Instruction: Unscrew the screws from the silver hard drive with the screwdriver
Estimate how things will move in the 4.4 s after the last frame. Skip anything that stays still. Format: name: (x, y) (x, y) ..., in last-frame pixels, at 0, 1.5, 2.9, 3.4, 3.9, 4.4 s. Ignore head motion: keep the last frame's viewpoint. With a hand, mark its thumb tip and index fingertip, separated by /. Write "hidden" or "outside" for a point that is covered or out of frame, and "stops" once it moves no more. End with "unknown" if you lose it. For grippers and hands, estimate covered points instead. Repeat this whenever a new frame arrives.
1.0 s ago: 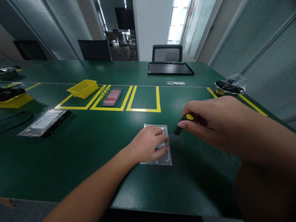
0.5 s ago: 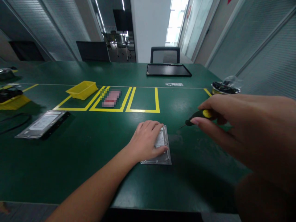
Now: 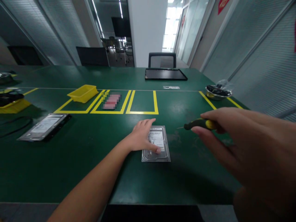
left hand: (160, 151)/(156, 119) (158, 141)/(154, 115) (145, 118)/(144, 114) (142, 121)/(141, 122) (150, 127)/(145, 121) (151, 130)/(146, 123)
right hand: (197, 130)/(208, 122) (190, 131)/(193, 129) (189, 128)/(193, 124) (196, 125)/(199, 125) (217, 124)/(218, 125) (226, 127)/(228, 124)

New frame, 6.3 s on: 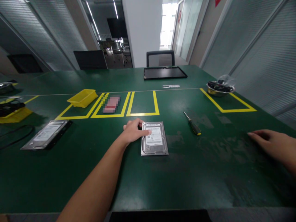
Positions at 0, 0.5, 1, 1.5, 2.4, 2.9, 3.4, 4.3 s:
left hand: (151, 132)/(144, 127) (150, 132)/(144, 127) (151, 132)/(145, 126) (151, 132)/(144, 127) (151, 132)/(144, 127) (150, 132)/(144, 127) (151, 132)/(144, 125) (155, 146)/(157, 143)
right hand: (249, 135)/(252, 137) (249, 134)/(252, 135) (248, 136)/(248, 135) (249, 133)/(250, 136) (180, 122)/(179, 129) (158, 137)/(159, 141) (158, 141)/(159, 144) (158, 142)/(160, 147)

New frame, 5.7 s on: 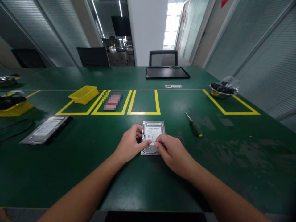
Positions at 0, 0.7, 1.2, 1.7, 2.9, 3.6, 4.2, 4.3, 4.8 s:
left hand: (149, 141)/(144, 130) (148, 139)/(142, 119) (150, 141)/(143, 117) (147, 136)/(146, 121) (152, 146)/(155, 145) (152, 147)/(156, 145) (144, 137)/(148, 137) (144, 139)/(147, 138) (141, 144)/(145, 145)
right hand: (156, 144)/(157, 148) (156, 143)/(157, 148) (156, 143)/(157, 148) (156, 142)/(157, 147) (156, 145)/(157, 149) (157, 144)/(157, 148) (154, 148)/(154, 151) (154, 149)/(153, 151) (151, 155)/(151, 153)

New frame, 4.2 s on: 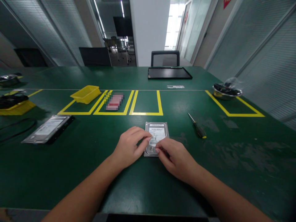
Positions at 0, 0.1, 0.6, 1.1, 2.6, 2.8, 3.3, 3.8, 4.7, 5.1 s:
left hand: (148, 139)/(152, 138) (148, 140)/(152, 140) (145, 145)/(149, 147) (145, 147)/(150, 148) (145, 154)/(147, 157) stops
right hand: (159, 150)/(158, 153) (158, 151)/(157, 153) (155, 156)/(155, 155) stops

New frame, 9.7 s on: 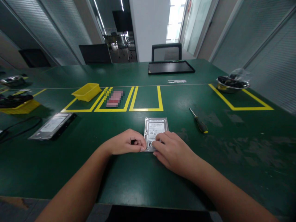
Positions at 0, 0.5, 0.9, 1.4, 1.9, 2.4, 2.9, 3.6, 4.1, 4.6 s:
screwdriver with black and yellow handle: (198, 121) (198, 121) (198, 121) (198, 121) (198, 121) (198, 120) (198, 121) (189, 108) (148, 112) (131, 130)
right hand: (156, 152)/(155, 149) (156, 152)/(155, 148) (156, 152)/(155, 149) (156, 152)/(155, 149) (174, 130)/(175, 126) (198, 123)/(201, 119) (199, 127)/(202, 125) (205, 102)/(204, 96) (173, 89)/(159, 81) (143, 126)/(133, 121)

